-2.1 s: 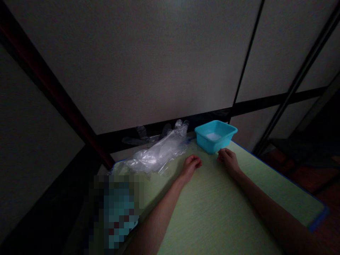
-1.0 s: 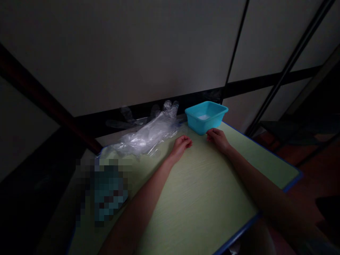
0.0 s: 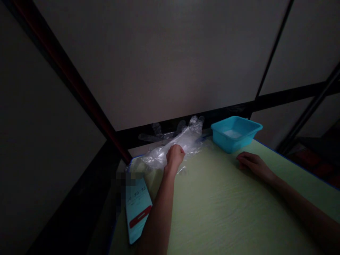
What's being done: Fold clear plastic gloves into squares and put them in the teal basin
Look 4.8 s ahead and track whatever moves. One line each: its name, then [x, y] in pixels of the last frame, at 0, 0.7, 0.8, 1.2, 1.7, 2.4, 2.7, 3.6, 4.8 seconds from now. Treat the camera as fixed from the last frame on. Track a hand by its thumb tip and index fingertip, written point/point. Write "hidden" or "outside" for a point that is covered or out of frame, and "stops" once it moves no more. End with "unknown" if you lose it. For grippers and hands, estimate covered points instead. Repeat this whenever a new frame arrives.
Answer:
clear plastic glove: [180, 151] [201, 159] [203, 169] [212, 187] [211, 174] [223, 204] [222, 206] [227, 211] [223, 217]
left hand: [183, 154]/[184, 155] [223, 173]/[223, 177] [228, 196]/[233, 201] [240, 222]/[243, 213] [205, 175]/[205, 171] [202, 172]/[209, 168] [201, 169]/[208, 166] [201, 166]/[200, 169] unknown
right hand: [237, 157]/[240, 163] [239, 150]/[226, 153] [235, 153]/[219, 155] [233, 189]/[215, 177] [230, 175]/[225, 176] [223, 180]/[216, 167] [224, 189]/[214, 168] [229, 190]/[226, 179] [251, 209]/[244, 212]

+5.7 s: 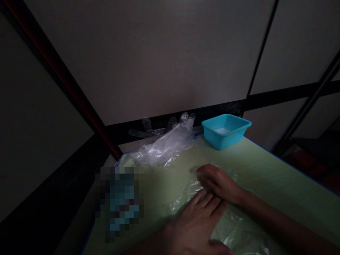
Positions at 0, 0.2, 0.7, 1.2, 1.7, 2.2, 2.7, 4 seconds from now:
clear plastic glove: [219, 212] [221, 211] [222, 212] [222, 212] [222, 215] [221, 212] [212, 199] [200, 184]
left hand: outside/[232, 204] outside/[231, 207] outside/[232, 208] [232, 253]/[232, 206] outside/[230, 207] [218, 232]/[216, 190] [213, 205]/[204, 177] [185, 199]/[178, 172]
right hand: [203, 179]/[196, 175] [205, 176]/[202, 172] [208, 166]/[209, 157] [205, 175]/[197, 174] [203, 177]/[196, 165] [203, 177]/[196, 164] [201, 176]/[196, 162] [205, 163]/[200, 151]

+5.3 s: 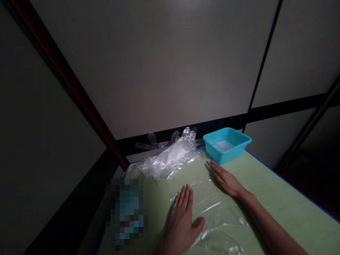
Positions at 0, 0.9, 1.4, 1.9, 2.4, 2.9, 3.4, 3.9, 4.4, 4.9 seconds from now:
clear plastic glove: [207, 205] [209, 204] [204, 204] [203, 204] [208, 204] [217, 201] [219, 198] [220, 200] [209, 205] [187, 214]
right hand: [214, 176]/[209, 165] [224, 172]/[222, 173] [213, 195]/[210, 176] [212, 195]/[210, 176] [213, 193]/[210, 176] unknown

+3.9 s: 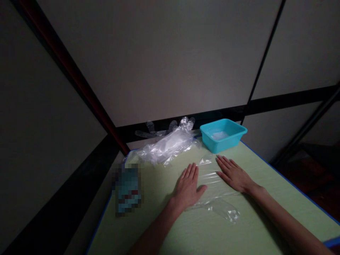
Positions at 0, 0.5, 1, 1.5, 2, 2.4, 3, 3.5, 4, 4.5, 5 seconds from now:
clear plastic glove: [210, 184] [200, 188] [179, 195] [182, 194] [192, 187] [191, 186] [193, 187] [190, 188] [192, 188] [197, 189] [196, 190]
left hand: [206, 186]/[198, 168] [195, 193]/[189, 172] [171, 201]/[168, 180] [173, 202]/[169, 179] [185, 195]/[181, 173] [179, 198]/[176, 174] [180, 198]/[176, 174] unknown
right hand: [218, 174]/[216, 160] [209, 178]/[209, 162] unknown

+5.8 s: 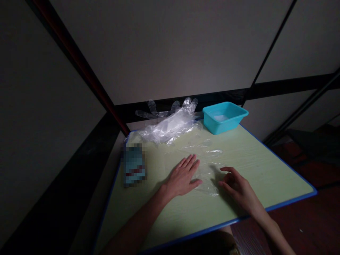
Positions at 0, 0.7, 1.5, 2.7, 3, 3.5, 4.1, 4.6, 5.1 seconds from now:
right hand: [221, 182]/[220, 172] [214, 192]/[212, 185] [203, 190]/[206, 168] [207, 189]/[210, 169] [206, 188]/[210, 168] [210, 186]/[212, 166] [211, 192]/[209, 193] [216, 177]/[209, 177] [230, 172]/[225, 173]

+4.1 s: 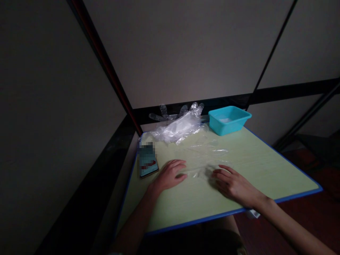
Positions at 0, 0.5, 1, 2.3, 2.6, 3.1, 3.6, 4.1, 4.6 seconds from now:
clear plastic glove: [202, 159] [202, 157] [207, 156] [209, 173] [213, 172] [210, 170] [203, 165] [201, 167] [201, 168]
left hand: [185, 176]/[188, 169] [189, 184]/[192, 169] [184, 168]/[189, 169] [178, 159]/[178, 158] [187, 163]/[190, 158] [200, 175]/[196, 158] unknown
right hand: [217, 184]/[215, 186] [221, 170]/[215, 170] [233, 163]/[229, 164] [208, 143]/[206, 138] [222, 140]/[219, 137] [232, 154]/[228, 151] [219, 171]/[217, 173] [219, 167]/[213, 167] [208, 188]/[203, 163]

